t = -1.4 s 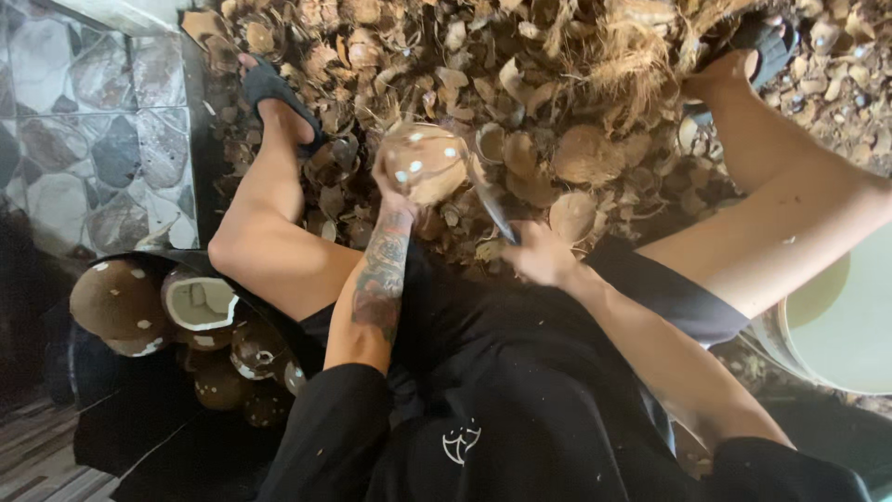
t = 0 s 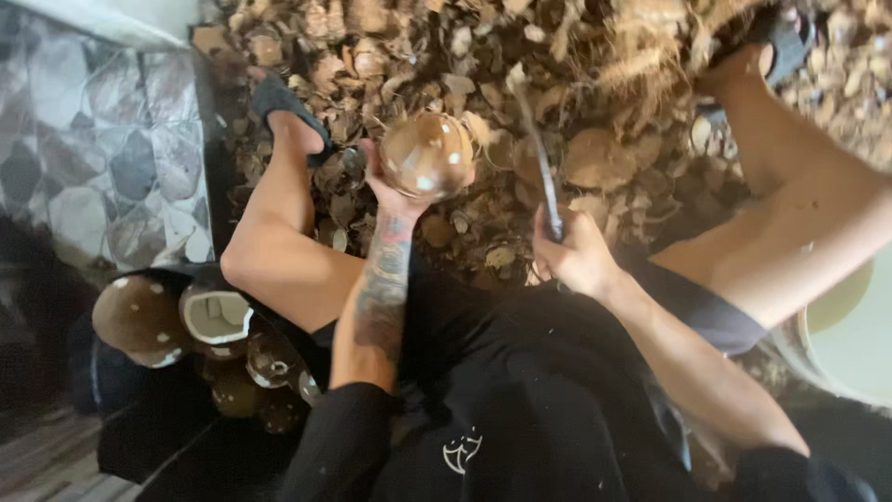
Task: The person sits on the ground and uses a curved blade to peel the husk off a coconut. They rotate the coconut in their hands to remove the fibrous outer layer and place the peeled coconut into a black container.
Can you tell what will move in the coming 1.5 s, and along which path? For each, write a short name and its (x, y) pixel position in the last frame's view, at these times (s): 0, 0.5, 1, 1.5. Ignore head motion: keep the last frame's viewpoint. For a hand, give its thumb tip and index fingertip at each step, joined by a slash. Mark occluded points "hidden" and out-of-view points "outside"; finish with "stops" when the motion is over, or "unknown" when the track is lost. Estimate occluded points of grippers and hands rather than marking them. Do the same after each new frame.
brown coconut with white spots: (425, 155) (607, 56) outside outside
curved machete with black handle: (542, 170) (836, 261) outside outside
left hand: (371, 142)/(416, 131) (543, 40)/(604, 34) outside outside
right hand: (533, 248)/(539, 268) (734, 363)/(754, 376) outside outside

